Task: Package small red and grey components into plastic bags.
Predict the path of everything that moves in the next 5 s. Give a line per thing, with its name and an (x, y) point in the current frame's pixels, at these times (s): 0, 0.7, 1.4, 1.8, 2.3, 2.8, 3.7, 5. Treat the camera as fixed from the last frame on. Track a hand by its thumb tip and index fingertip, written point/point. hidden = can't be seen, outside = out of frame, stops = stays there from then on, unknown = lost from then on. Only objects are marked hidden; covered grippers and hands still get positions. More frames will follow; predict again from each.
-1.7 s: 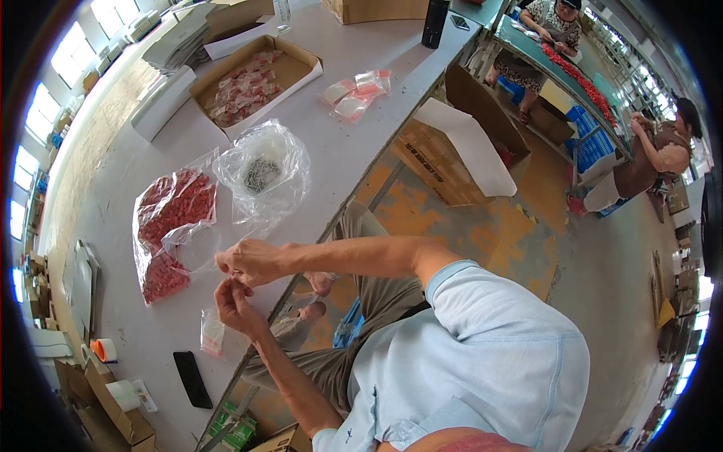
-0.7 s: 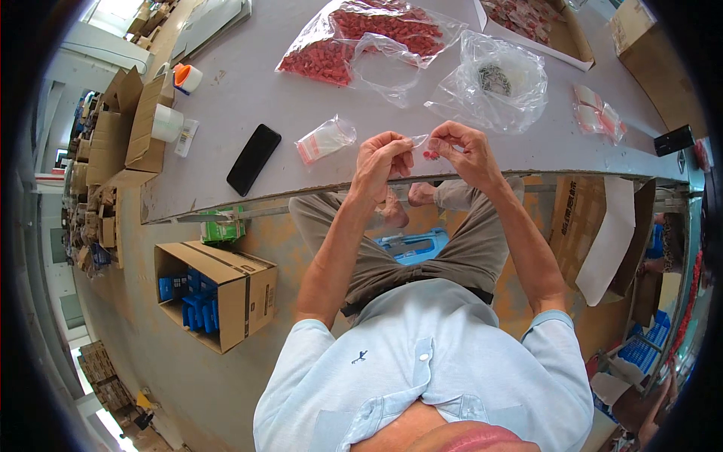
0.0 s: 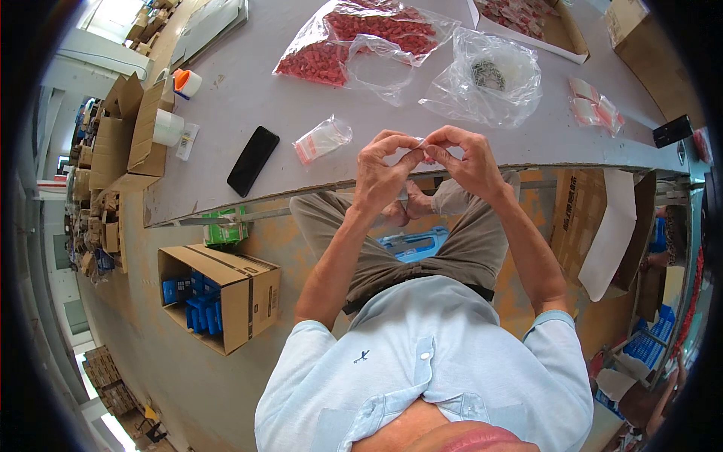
small clear zip bag with red parts: (426, 153) (431, 151) (433, 156) (432, 163) (431, 164) (430, 166) (435, 164) (425, 171)
left hand: (423, 156)/(418, 146) (408, 139)/(404, 122) (425, 149)/(425, 143) (425, 151)/(423, 143) (418, 156)/(418, 147) (417, 161)/(420, 152) (422, 153)/(422, 147) (416, 164)/(417, 159)
right hand: (428, 150)/(428, 144) (438, 152)/(436, 147) (435, 151)/(433, 147) (436, 155)/(434, 151) (437, 159)/(433, 154) (436, 161)/(432, 157) (443, 157)/(439, 154) (433, 166)/(431, 162)

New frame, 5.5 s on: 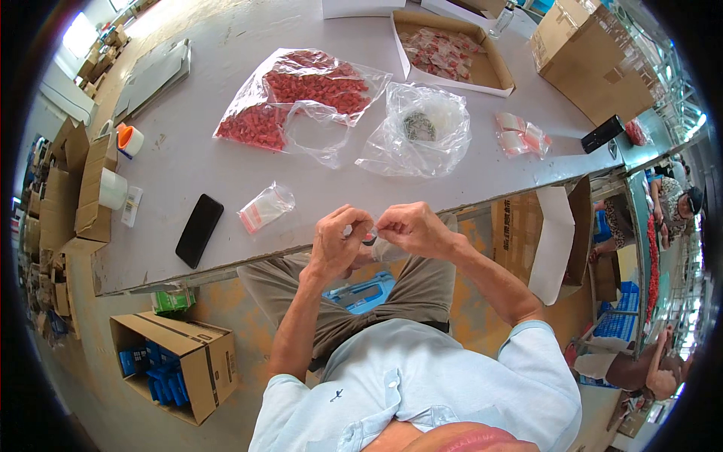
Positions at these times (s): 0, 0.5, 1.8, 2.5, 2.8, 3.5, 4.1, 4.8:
small clear zip bag with red parts: (371, 234) (448, 45) hidden hidden hidden hidden hidden hidden
small clear zip bag: hidden hidden hidden (282, 191) (285, 195) (299, 185) (331, 186) (349, 201)
left hand: (366, 226)/(366, 220) (324, 221)/(321, 213) (276, 224)/(271, 218) (276, 225)/(270, 216) (276, 224)/(270, 216) (275, 224)/(270, 215) (315, 210)/(305, 197) (340, 203)/(341, 201)
right hand: (383, 232)/(380, 228) (440, 92)/(436, 94) (297, 188)/(305, 182) (284, 189)/(294, 181) (288, 195)/(285, 176) (314, 176)/(313, 173) (348, 187)/(346, 178) (358, 197)/(356, 194)

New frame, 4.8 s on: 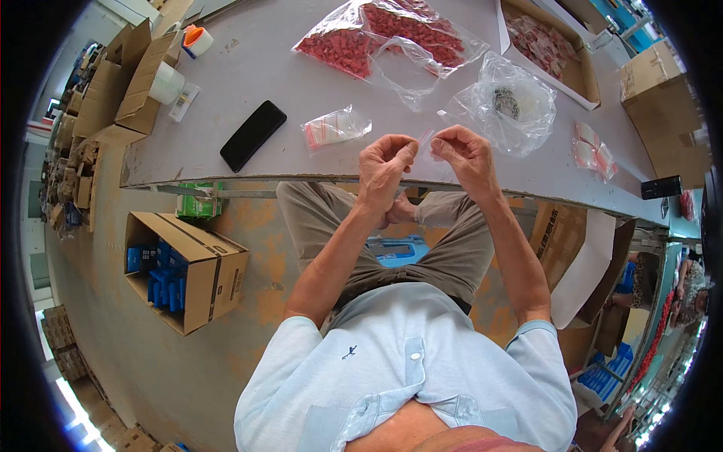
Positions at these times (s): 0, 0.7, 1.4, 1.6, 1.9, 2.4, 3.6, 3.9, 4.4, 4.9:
left hand: (413, 145)/(414, 143) (421, 162)/(423, 159) (426, 155)/(420, 157) (426, 158)/(423, 157) (427, 158)/(426, 157) (424, 151)/(423, 149) (433, 148)/(431, 146) (433, 155)/(431, 151) (428, 152)/(426, 151) (429, 149)/(428, 150)
right hand: (433, 145)/(432, 141) (436, 157)/(434, 156) (428, 153)/(429, 155) (434, 152)/(431, 154) (437, 155)/(435, 154) (434, 148)/(430, 150) (442, 145)/(440, 147) (440, 150)/(437, 150) (440, 154)/(443, 152) (442, 151)/(447, 151)

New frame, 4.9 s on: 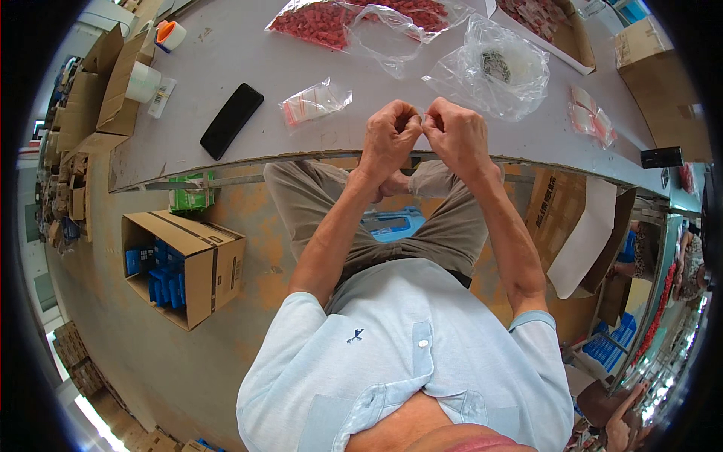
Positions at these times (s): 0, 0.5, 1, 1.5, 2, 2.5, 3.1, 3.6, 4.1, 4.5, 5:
small clear zip bag: (423, 116) (424, 112) (417, 109) (419, 105) (421, 90) (421, 92) (415, 93) (417, 94) (420, 94) stops
left hand: (415, 116)/(414, 118) (418, 122)/(417, 122) (411, 111)/(406, 111) (413, 114)/(410, 110) (411, 99)/(410, 96) (412, 102)/(410, 99) (410, 99)/(407, 98) (411, 96)/(409, 97) (413, 97)/(411, 95) stops
right hand: (429, 118)/(435, 118) (431, 117)/(429, 120) (427, 121)/(431, 123) (428, 123)/(432, 124) (503, 69)/(502, 60) (492, 71)/(489, 65) (503, 56)/(499, 54) (427, 101)/(424, 95) (428, 103)/(432, 95) stops

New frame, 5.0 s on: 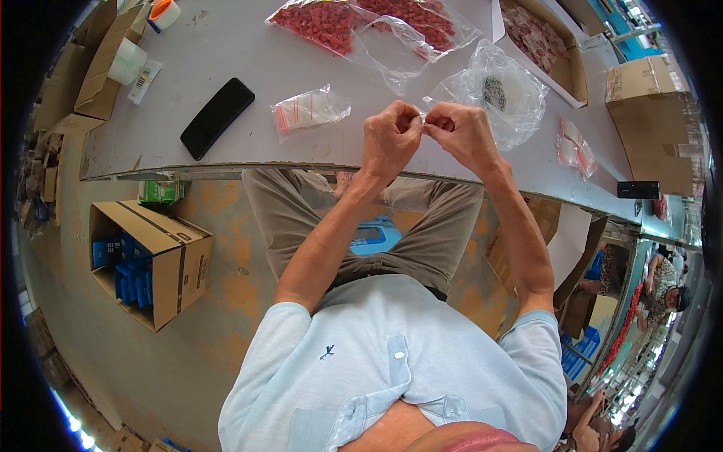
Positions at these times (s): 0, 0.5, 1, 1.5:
small clear zip bag: (423, 118) (421, 112) (406, 113) (407, 115)
left hand: (416, 117)/(415, 115) (412, 113)/(410, 112) (395, 113)/(396, 111) (401, 115)/(401, 113)
right hand: (427, 125)/(433, 120) (451, 114)/(451, 105) (431, 70)/(418, 71) (392, 44)/(392, 37)

